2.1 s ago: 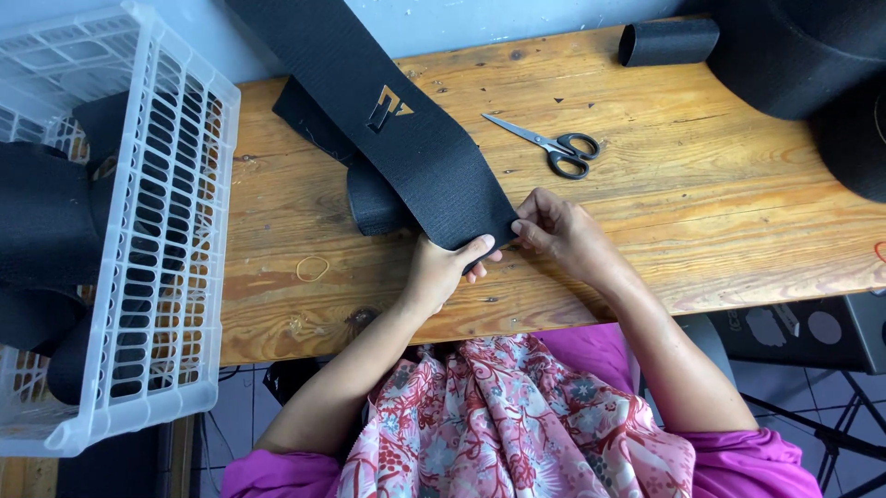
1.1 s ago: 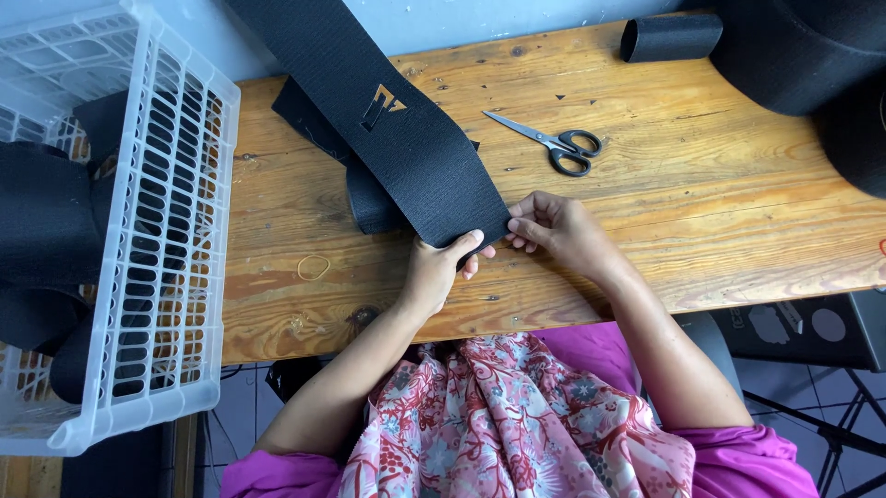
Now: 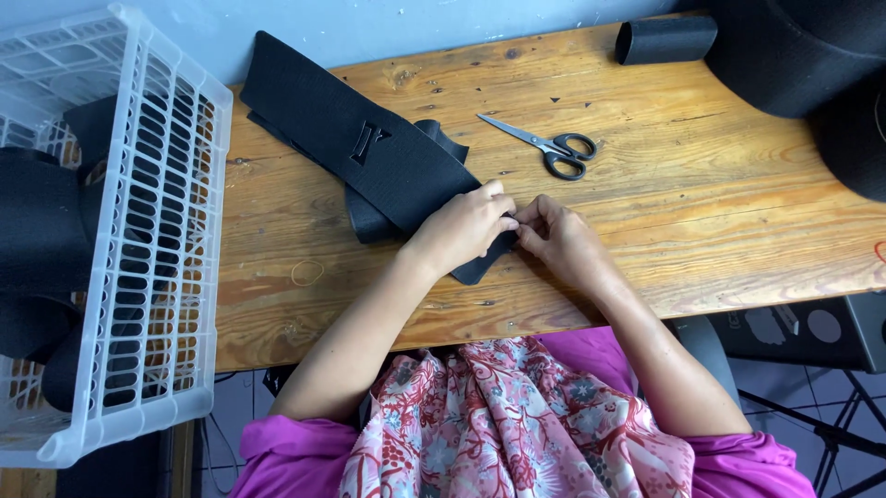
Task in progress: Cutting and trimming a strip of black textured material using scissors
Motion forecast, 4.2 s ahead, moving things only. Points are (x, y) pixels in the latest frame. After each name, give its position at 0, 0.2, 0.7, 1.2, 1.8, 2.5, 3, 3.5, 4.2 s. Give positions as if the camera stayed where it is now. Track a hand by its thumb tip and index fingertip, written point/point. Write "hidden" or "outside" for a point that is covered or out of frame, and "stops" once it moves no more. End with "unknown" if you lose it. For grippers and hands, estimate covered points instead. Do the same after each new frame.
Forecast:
left hand: (508, 222)/(521, 213) (515, 221)/(509, 229) (511, 221)/(516, 222) (509, 222)/(516, 224) (511, 223)/(518, 222) (510, 225)/(518, 221) (507, 227)/(514, 225) (512, 228)/(504, 233) (510, 228)/(505, 232)
right hand: (515, 235)/(518, 223) (514, 236)/(516, 220) (526, 232)/(528, 220) (527, 236)/(523, 220) (517, 252)/(521, 217) (516, 250)/(523, 223) (512, 248)/(516, 224) (498, 283)/(505, 225) (506, 272)/(510, 228)

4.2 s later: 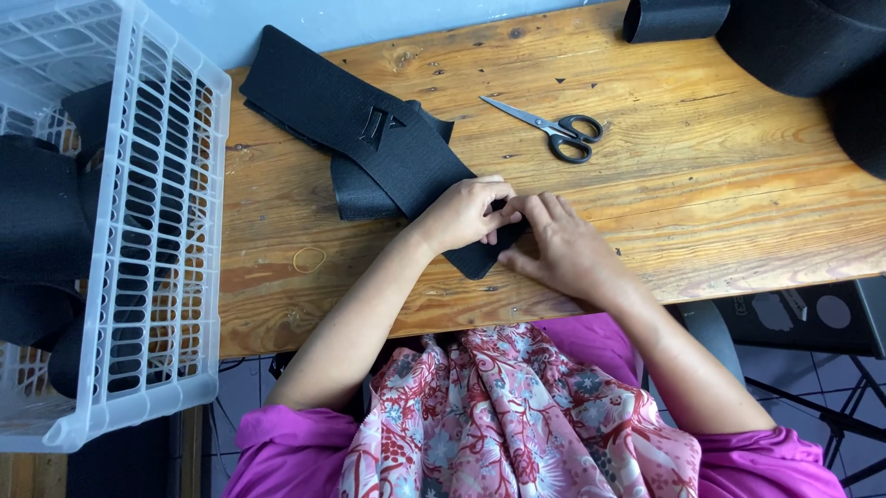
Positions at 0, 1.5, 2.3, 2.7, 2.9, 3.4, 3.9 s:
black-handled scissors: (550, 127) (560, 136) (549, 229) (543, 229) stops
left hand: (514, 213)/(509, 218) (514, 217)/(523, 212) (521, 196)/(531, 190) (520, 197)/(528, 189) stops
right hand: (510, 259)/(514, 214) (572, 176)/(568, 170) (548, 265)/(551, 278) (543, 259)/(547, 274) stops

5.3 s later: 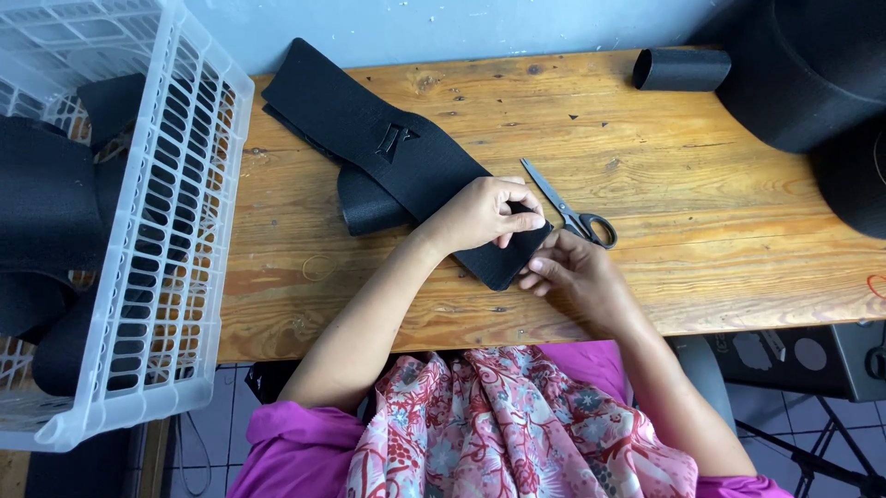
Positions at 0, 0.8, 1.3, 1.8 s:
right hand: (532, 264)/(531, 255) (521, 252)/(523, 253) stops

